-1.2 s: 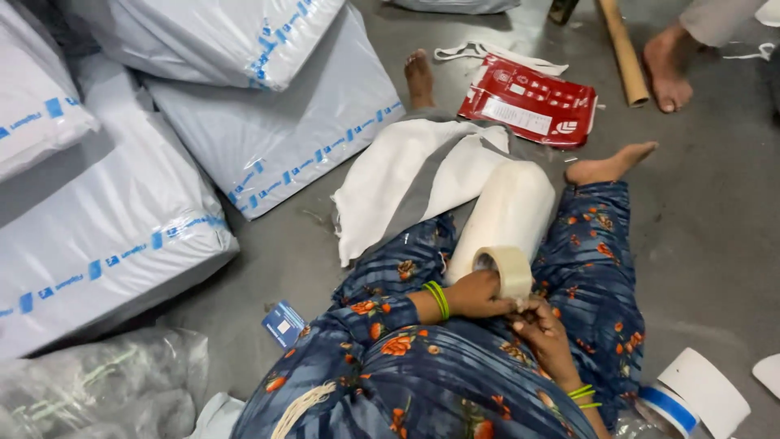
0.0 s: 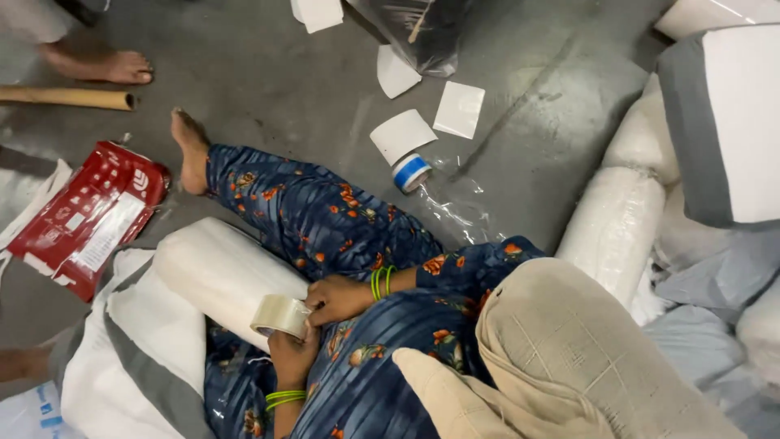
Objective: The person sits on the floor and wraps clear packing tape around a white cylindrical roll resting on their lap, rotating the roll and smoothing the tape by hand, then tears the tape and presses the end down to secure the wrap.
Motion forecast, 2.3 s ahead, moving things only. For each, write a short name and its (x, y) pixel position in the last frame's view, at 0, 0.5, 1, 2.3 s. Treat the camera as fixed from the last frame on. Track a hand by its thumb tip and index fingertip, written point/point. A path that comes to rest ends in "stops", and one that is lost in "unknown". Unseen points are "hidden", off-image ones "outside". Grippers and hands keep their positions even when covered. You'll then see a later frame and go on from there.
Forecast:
clear packing tape roll: (282, 317) (178, 381) (193, 350) (168, 406)
left hand: (312, 319)/(304, 314) (319, 310)/(306, 308) (211, 345)/(206, 323) (116, 430)/(138, 393)
right hand: (312, 325)/(316, 313) (333, 346)/(348, 332) (284, 340)/(288, 329) (297, 340)/(284, 351)

